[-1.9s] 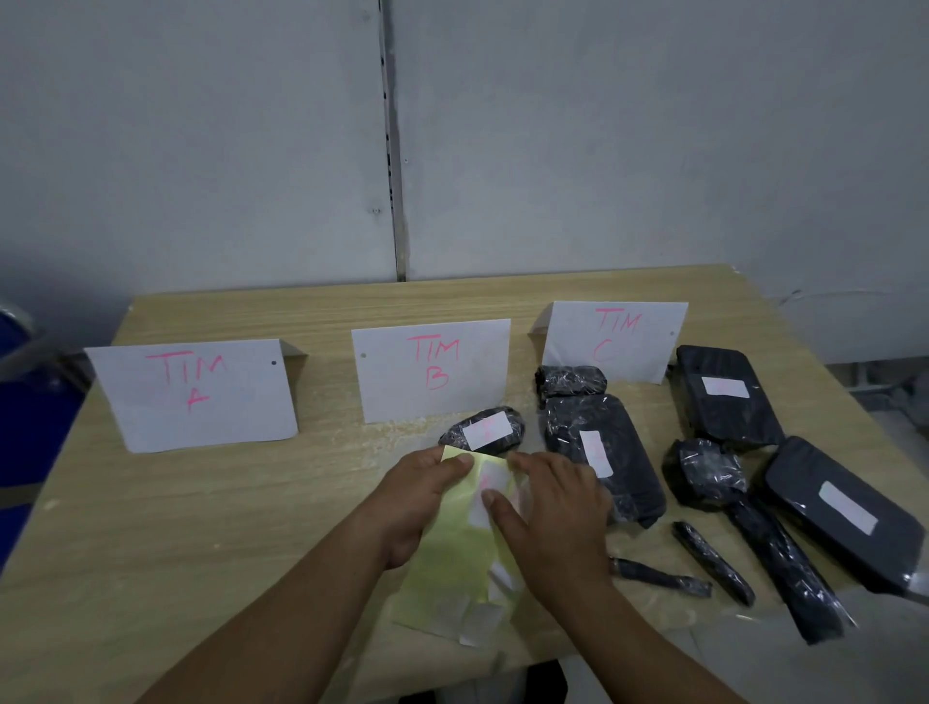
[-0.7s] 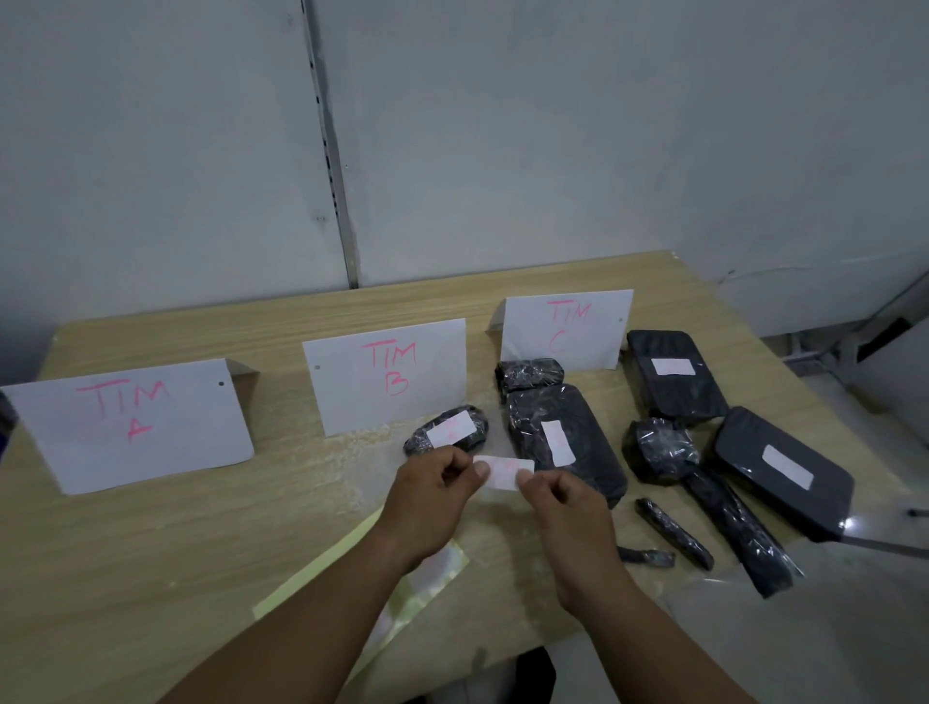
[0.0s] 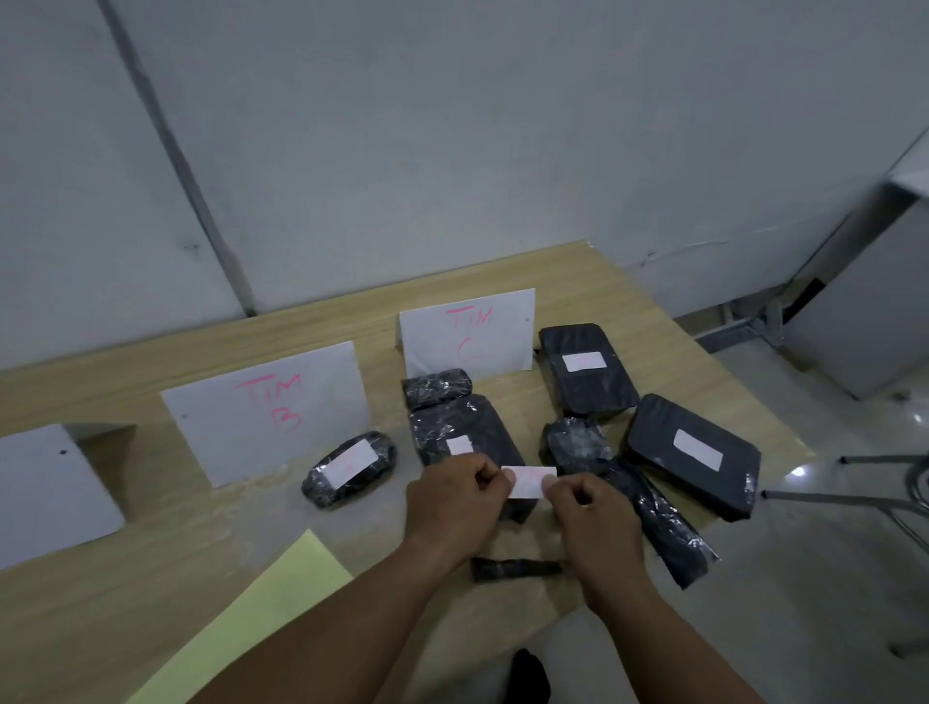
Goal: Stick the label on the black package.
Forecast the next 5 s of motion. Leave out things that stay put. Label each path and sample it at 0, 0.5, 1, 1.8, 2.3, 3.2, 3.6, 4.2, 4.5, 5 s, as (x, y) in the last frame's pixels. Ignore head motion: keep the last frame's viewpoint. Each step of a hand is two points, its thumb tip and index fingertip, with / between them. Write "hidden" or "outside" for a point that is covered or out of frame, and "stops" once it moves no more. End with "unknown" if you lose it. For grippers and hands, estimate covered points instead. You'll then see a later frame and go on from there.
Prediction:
yellow label backing sheet: (254, 624) (254, 624) (254, 624) (254, 624) (254, 624) (278, 647) (276, 650) (276, 668) (231, 640) (231, 640)
white sticker label: (530, 482) (591, 449) (580, 439) (573, 444) (586, 440) (574, 441) stops
white sticker label: (332, 640) (332, 640) (332, 640) (332, 640) (332, 640) (244, 676) (248, 675) (308, 593) (365, 582) (450, 512)
left hand: (510, 464)/(499, 490) (581, 437)/(569, 447) (571, 424)/(554, 432) (566, 445)/(559, 432) (580, 446)/(577, 420) (237, 641)/(238, 620) (232, 684)/(243, 666) (281, 575)/(274, 593) (361, 569)/(354, 578) (434, 505)/(436, 499)
right hand: (552, 476)/(548, 499) (615, 444)/(618, 457) (603, 426)/(603, 437) (592, 466)/(593, 443) (588, 435)/(590, 436) (234, 690)/(292, 638) (283, 633)/(298, 649) (325, 566)/(354, 583) (375, 556)/(404, 578) (449, 493)/(480, 513)

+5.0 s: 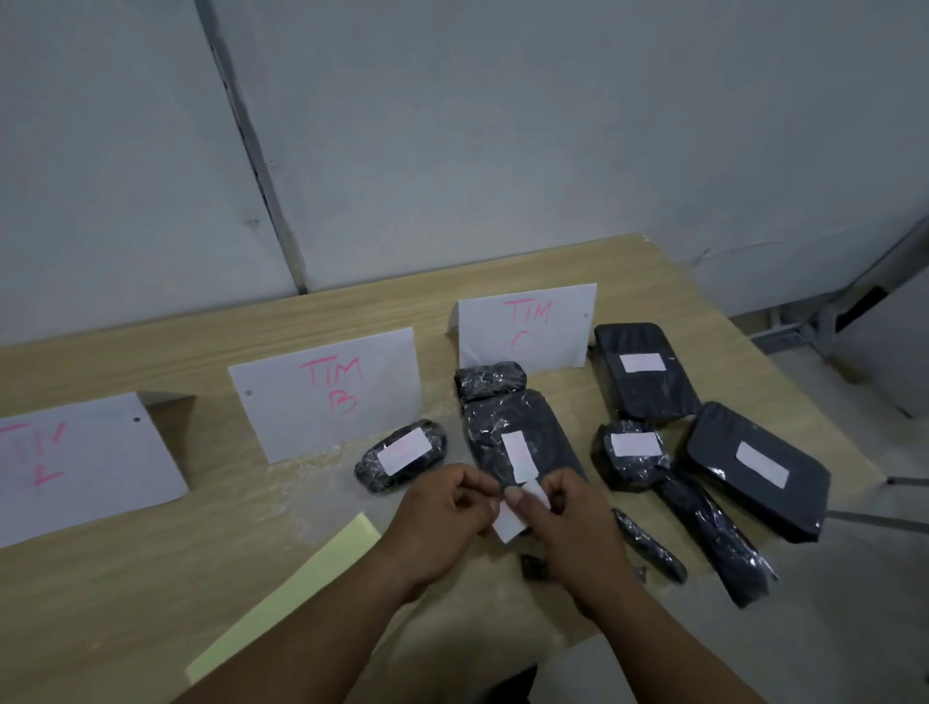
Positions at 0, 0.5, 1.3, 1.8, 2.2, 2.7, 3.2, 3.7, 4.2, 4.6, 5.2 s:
yellow label backing sheet: (298, 598) (298, 598) (298, 598) (298, 598) (298, 598) (298, 598) (298, 598) (298, 598) (298, 598) (298, 598) (283, 661)
white sticker label: (518, 511) (579, 395) (563, 342) (572, 339) (567, 347) (565, 342) (568, 339) (560, 344) (543, 370) (474, 480) (405, 507)
small black wrapped roll package: (491, 380) (491, 380) (549, 346) (553, 339) (548, 335) (553, 329) (561, 333) (555, 340) (539, 366) (470, 475) (416, 525)
left hand: (495, 501)/(499, 495) (474, 360)/(464, 387) (542, 380)/(536, 382) (568, 368)/(546, 378) (547, 342)/(538, 382) (551, 328)/(543, 369) (540, 334)/(560, 338) (541, 331)/(552, 327) (520, 355)/(543, 353) (456, 465)/(437, 494) (189, 654)/(208, 622)
right hand: (511, 491)/(544, 513) (575, 388)/(594, 390) (562, 330)/(574, 333) (569, 325)/(586, 332) (567, 327)/(582, 337) (575, 322)/(590, 335) (590, 318)/(584, 282) (592, 316)/(578, 301) (573, 336)/(556, 328) (483, 454)/(484, 433) (315, 593)/(326, 560)

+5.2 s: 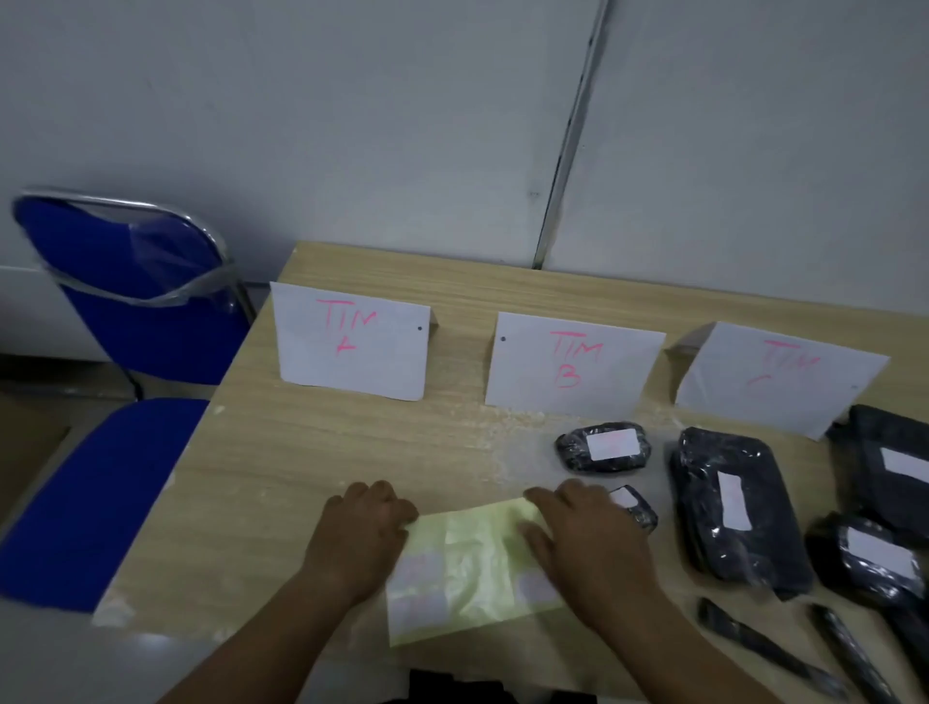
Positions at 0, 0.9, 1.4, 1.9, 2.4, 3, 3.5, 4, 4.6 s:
white sticker label: (417, 569) (417, 569) (429, 542) (503, 513) (701, 603) (850, 650) outside outside outside
thin black wrapped stick package: (769, 649) (769, 649) (769, 649) (769, 649) (769, 649) (784, 657) outside outside outside
left hand: (407, 524)/(419, 507) (387, 528)/(411, 504) (387, 536)/(408, 508) (478, 499)/(468, 519) (702, 586)/(679, 609) (699, 654)/(707, 641) outside outside outside
right hand: (527, 529)/(534, 507) (456, 574)/(453, 575) (440, 533)/(444, 546) (529, 531)/(530, 520) (754, 616)/(754, 643) outside outside outside outside

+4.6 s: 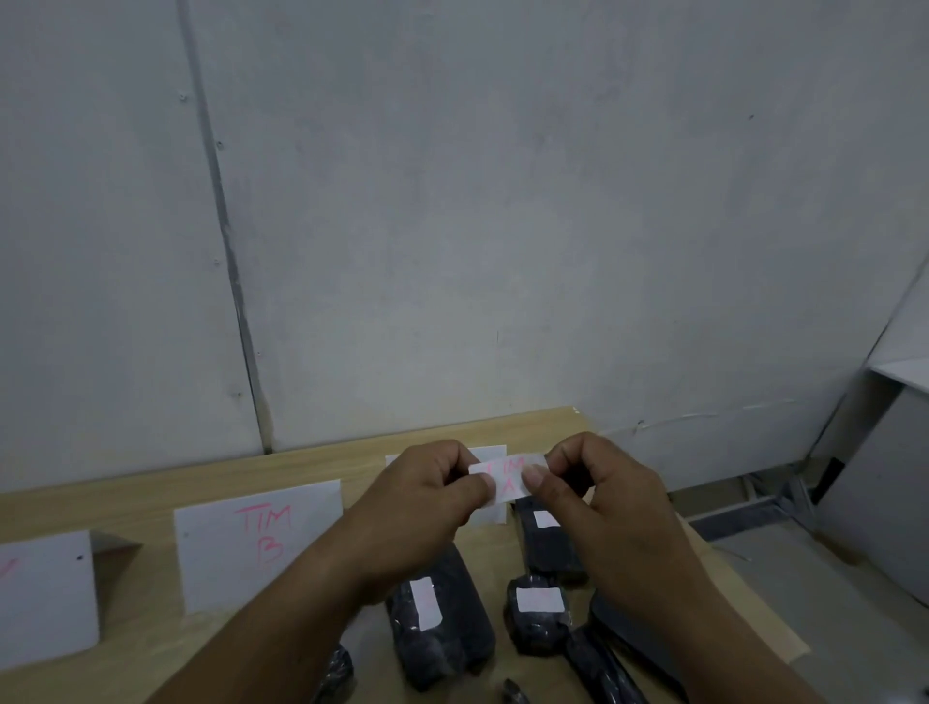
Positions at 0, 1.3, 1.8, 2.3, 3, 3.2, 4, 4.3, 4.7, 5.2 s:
white sticker label: (508, 478) (502, 486) (508, 486) (505, 493) (471, 542) (435, 586) outside stops
thin black wrapped stick package: (511, 482) (506, 490) (504, 487) (500, 494) (470, 544) (439, 587) outside outside stops
left hand: (492, 474)/(487, 496) (487, 470)/(485, 504) (493, 492)/(499, 476) (489, 510)/(491, 503) (448, 561)/(445, 544) (424, 623)/(411, 564) outside outside outside outside
right hand: (529, 469)/(547, 490) (534, 479)/(528, 465) (538, 485)/(528, 464) (530, 492)/(527, 475) (494, 546)/(491, 533) (459, 601)/(451, 569) outside outside outside outside

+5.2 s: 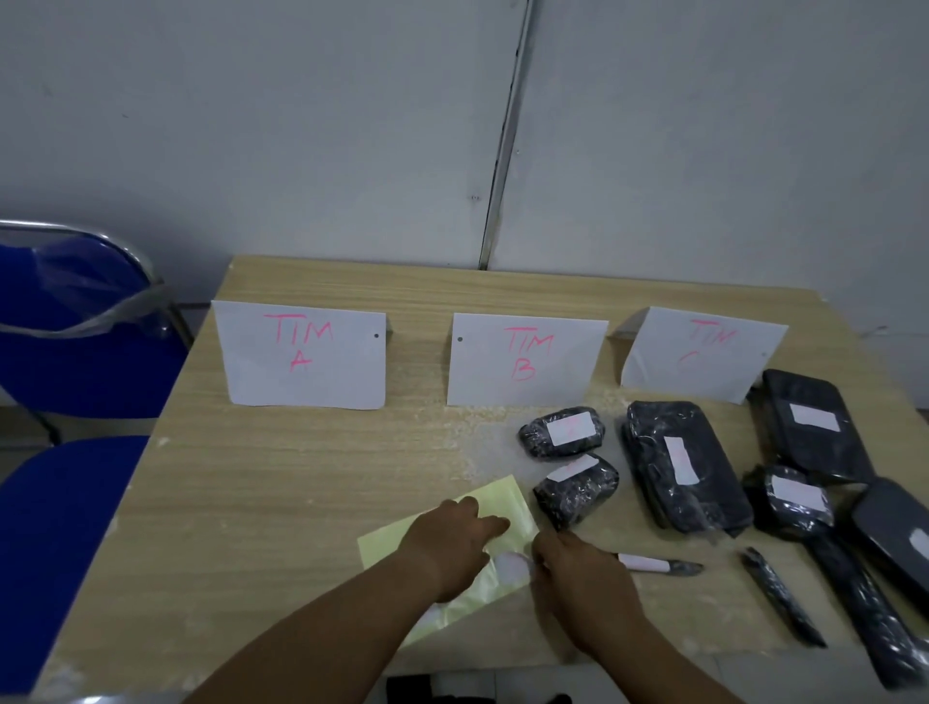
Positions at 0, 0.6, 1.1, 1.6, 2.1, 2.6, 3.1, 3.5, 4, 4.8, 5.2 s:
yellow label backing sheet: (453, 559) (461, 566) (443, 498) stops
white sticker label: (514, 568) (546, 542) (683, 518) outside outside outside outside outside outside outside outside
short black wrapped stick package: (782, 595) (782, 595) (782, 595) (807, 602) (853, 553) outside outside outside outside outside outside
left hand: (488, 547)/(505, 512) (518, 497)/(507, 518) (659, 493)/(650, 504) (819, 545)/(814, 536) (856, 546)/(846, 552) outside outside outside outside outside outside
right hand: (532, 574)/(548, 572) (569, 543)/(577, 550) (695, 520)/(702, 500) outside outside outside outside outside outside outside outside

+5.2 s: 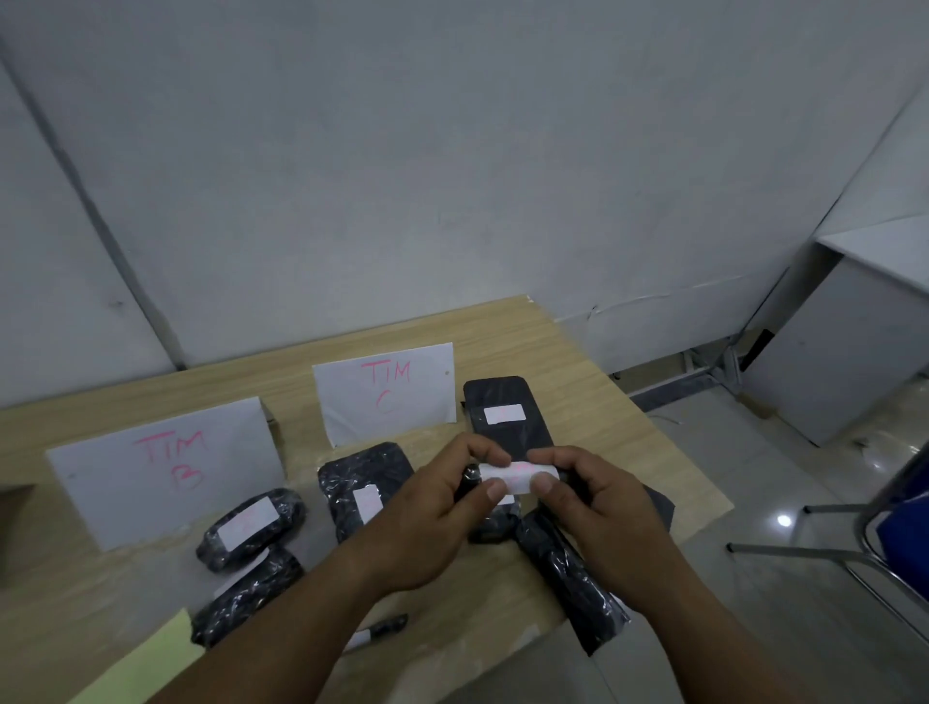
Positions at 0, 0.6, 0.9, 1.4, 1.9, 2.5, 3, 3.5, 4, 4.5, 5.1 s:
yellow label backing sheet: (145, 663) (145, 663) outside outside outside outside outside hidden hidden hidden hidden
white sticker label: (517, 478) (457, 590) (440, 583) (439, 589) (439, 589) (439, 589) (439, 589) hidden hidden hidden hidden
white sticker label: hidden hidden outside outside outside (107, 657) (399, 551) (554, 587) (573, 567) (570, 572) (568, 577)
short black wrapped stick package: (514, 478) (457, 590) (437, 583) (436, 588) (436, 588) (436, 588) (436, 588) hidden hidden hidden hidden
left hand: (501, 479)/(510, 465) (292, 544)/(269, 579) (58, 674)/(82, 669) outside outside (42, 683)/(51, 688) (374, 545)/(370, 559) (542, 560)/(522, 572) (565, 533)/(555, 534) (551, 536)/(546, 542) (560, 563)/(552, 556)
right hand: (536, 478)/(528, 458) (475, 597)/(468, 582) (433, 630)/(462, 590) outside outside (115, 665)/(129, 653) (411, 555)/(419, 535) (573, 589)/(574, 608) (595, 565)/(593, 588) (597, 570)/(597, 588) (575, 598)/(589, 596)

